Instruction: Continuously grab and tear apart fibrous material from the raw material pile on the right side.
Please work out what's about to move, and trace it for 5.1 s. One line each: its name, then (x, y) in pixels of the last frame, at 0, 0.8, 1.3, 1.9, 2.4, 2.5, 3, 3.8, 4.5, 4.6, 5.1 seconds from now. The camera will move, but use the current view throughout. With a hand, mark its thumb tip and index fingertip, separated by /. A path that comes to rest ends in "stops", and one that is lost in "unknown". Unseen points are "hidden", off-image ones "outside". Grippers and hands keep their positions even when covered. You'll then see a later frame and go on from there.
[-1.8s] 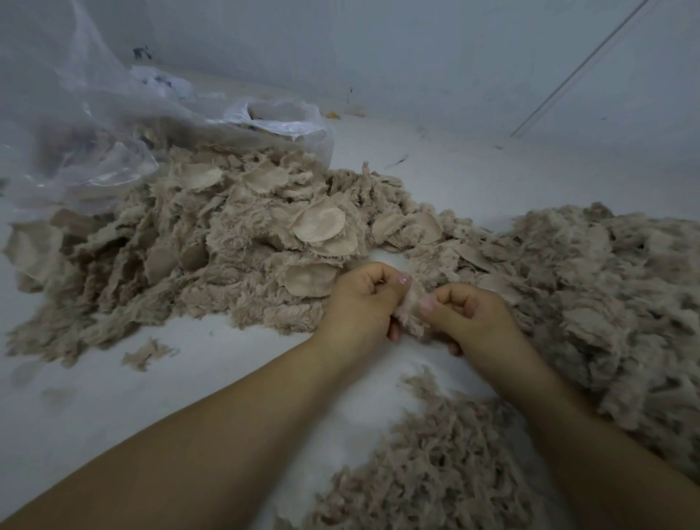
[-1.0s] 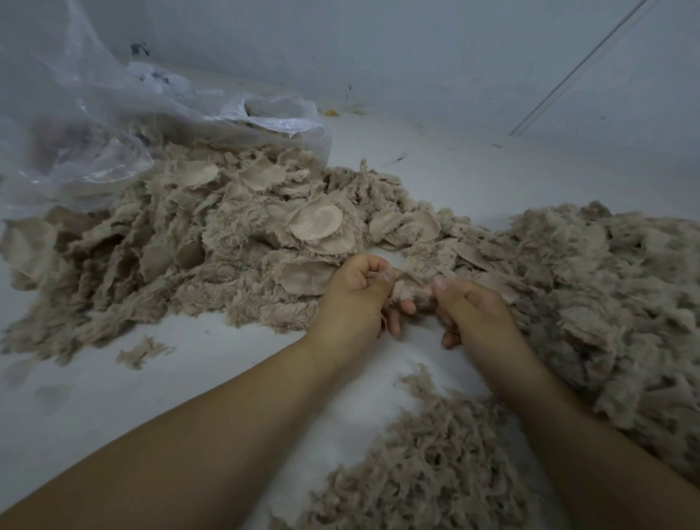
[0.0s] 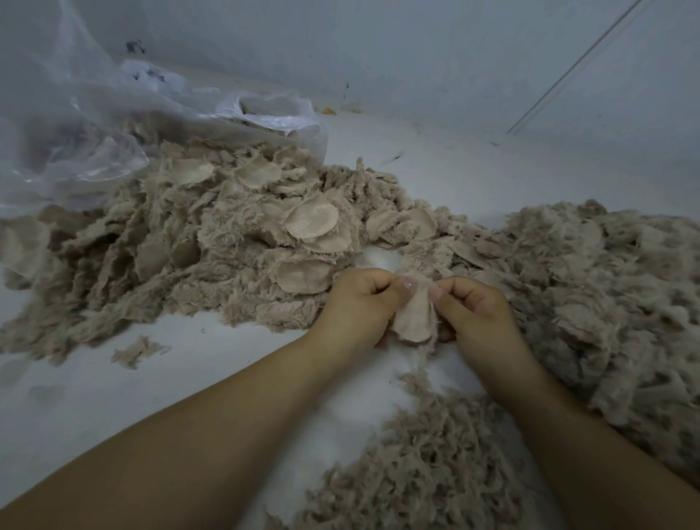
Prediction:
beige fibrous piece: (416, 313) (398, 294) hidden hidden hidden hidden hidden hidden hidden hidden hidden
beige fibrous piece: hidden hidden hidden hidden (434, 323) (423, 315) (421, 307) hidden hidden hidden hidden
left hand: (407, 276)/(400, 311) (392, 270)/(393, 292) (320, 271)/(326, 265) (409, 313)/(409, 314) (416, 307)/(419, 327) (404, 286)/(405, 305) (407, 287)/(402, 303) (367, 265)/(360, 271) (427, 288)/(429, 265) (426, 285)/(428, 271) (399, 307)/(407, 290)
right hand: (429, 288)/(422, 305) (411, 301)/(413, 319) (419, 298)/(413, 315) (428, 285)/(411, 306) (433, 280)/(416, 294) (429, 274)/(417, 308) (441, 276)/(428, 307) (411, 326)/(404, 327) (435, 290)/(432, 256) (432, 292)/(430, 257) (427, 302)/(426, 277)

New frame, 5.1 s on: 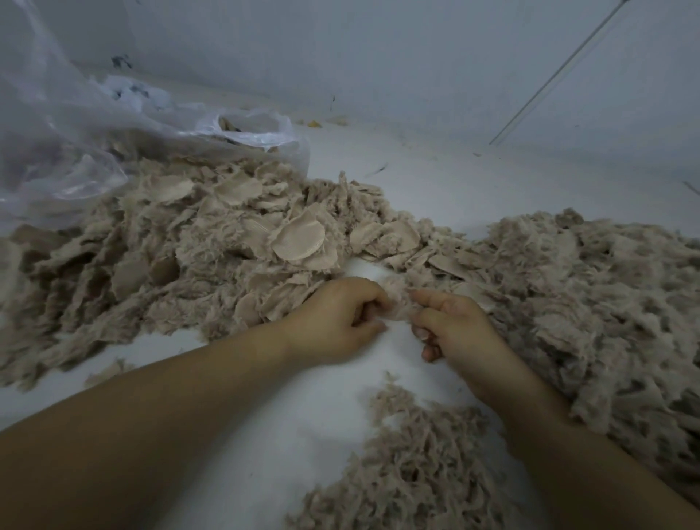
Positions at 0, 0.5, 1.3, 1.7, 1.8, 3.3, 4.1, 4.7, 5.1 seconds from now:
left hand: (382, 320)/(389, 303) (397, 314)/(394, 315) (376, 285)/(386, 302) (375, 287)/(382, 302) (377, 288)/(386, 303) (302, 287)/(321, 273) (334, 304)/(331, 283) (374, 290)/(377, 290) (346, 298)/(340, 300)
right hand: (410, 314)/(409, 289) (409, 321)/(391, 293) (404, 313)/(393, 312) (418, 292)/(401, 299) (409, 289)/(401, 314) (402, 309)/(395, 320) (395, 310)/(391, 314) stops

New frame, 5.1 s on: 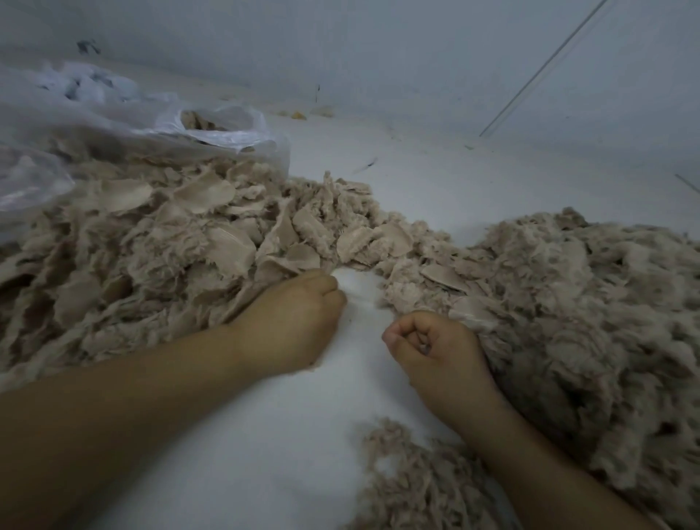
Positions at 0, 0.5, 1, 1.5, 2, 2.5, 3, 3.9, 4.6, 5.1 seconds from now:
beige fibrous piece: hidden hidden (411, 298) (397, 350) (389, 305) (402, 331) (395, 346) (376, 339) hidden hidden
left hand: (334, 315)/(327, 319) (386, 290)/(371, 291) (397, 289)/(395, 302) (401, 315)/(407, 333) (366, 297)/(372, 314) (414, 342)/(404, 349) (383, 317)/(383, 333) (367, 299)/(367, 333) (314, 301)/(305, 311) (384, 312)/(401, 301)
right hand: (389, 335)/(383, 335) (392, 325)/(396, 294) (390, 328)/(393, 326) (402, 303)/(391, 305) (415, 295)/(392, 323) (403, 314)/(397, 330) (404, 307)/(393, 322) (390, 322)/(380, 332) (406, 310)/(389, 310) (410, 309)/(399, 279)

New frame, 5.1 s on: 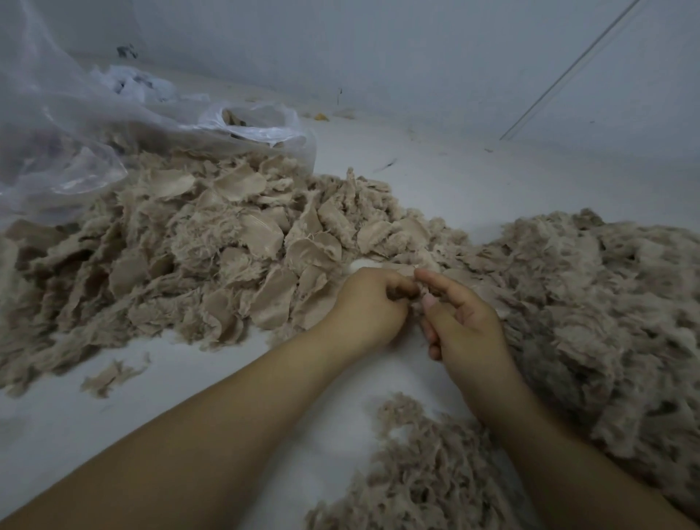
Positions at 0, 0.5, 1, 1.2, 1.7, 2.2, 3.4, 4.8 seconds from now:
left hand: (400, 298)/(416, 289) (413, 316)/(411, 312) (396, 309)/(398, 308) (384, 291)/(384, 305) (396, 292)/(383, 301) (373, 277)/(381, 296) (413, 338)/(390, 330) (405, 304)/(400, 301)
right hand: (426, 295)/(416, 267) (423, 287)/(411, 325) (423, 307)/(412, 307) (427, 308)/(414, 318) (417, 298)/(411, 299) (423, 296)/(416, 313) (430, 289)/(406, 295) (422, 298)/(415, 326)

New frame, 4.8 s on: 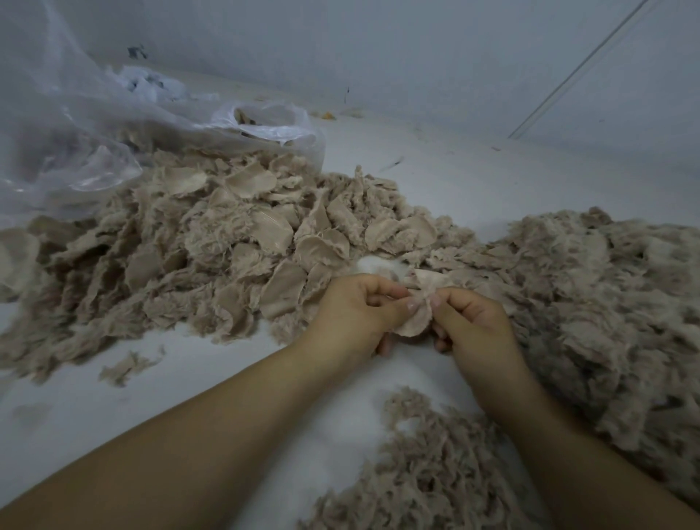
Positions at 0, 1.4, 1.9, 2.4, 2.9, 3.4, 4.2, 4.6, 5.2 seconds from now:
beige fibrous piece: (416, 309) (419, 319) (416, 316) (387, 295) hidden hidden hidden hidden hidden
beige fibrous piece: hidden hidden hidden hidden hidden (427, 294) (404, 304) (412, 302) (414, 313)
left hand: (413, 300)/(408, 297) (399, 328)/(409, 306) (407, 307)/(402, 318) (376, 275)/(382, 291) (419, 322)/(411, 304) (412, 320)/(393, 329) (390, 275)/(389, 296) (400, 278)/(395, 303) (401, 272)/(391, 309)
right hand: (429, 294)/(422, 321) (440, 287)/(439, 316) (439, 287)/(437, 319) (434, 298)/(421, 311) (439, 312)/(426, 327) (439, 285)/(438, 331) (457, 283)/(447, 314) (415, 294)/(417, 333) (420, 309)/(416, 330)

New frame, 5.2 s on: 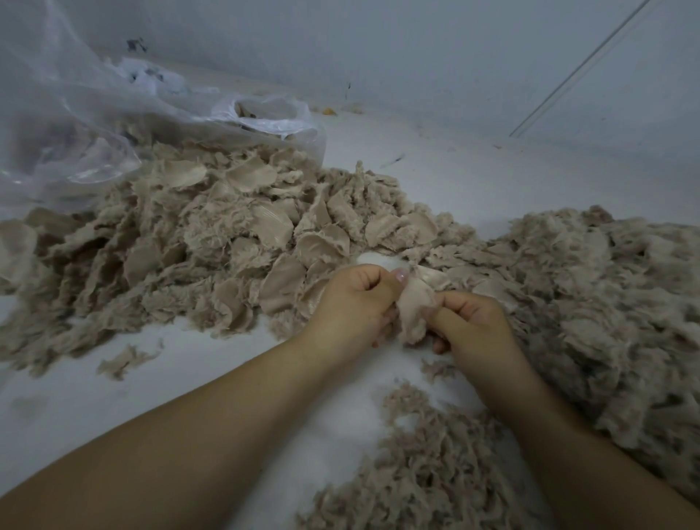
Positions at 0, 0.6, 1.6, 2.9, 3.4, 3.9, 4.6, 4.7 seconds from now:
beige fibrous piece: (413, 309) (414, 291) hidden hidden hidden hidden hidden hidden
beige fibrous piece: hidden hidden hidden (428, 295) (421, 328) (397, 280) (416, 301) (421, 305)
left hand: (401, 268)/(391, 305) (413, 293)/(403, 310) (408, 289)/(420, 245) (395, 282)/(409, 276) (434, 307)/(426, 300) (394, 257)/(388, 272) (391, 261)/(391, 281) (382, 254)/(384, 280)
right hand: (420, 306)/(416, 327) (411, 298)/(411, 327) (435, 288)/(425, 297) (442, 280)/(422, 283) (436, 278)/(423, 317) (448, 288)/(439, 318) (440, 281)/(435, 309) (447, 278)/(439, 310)

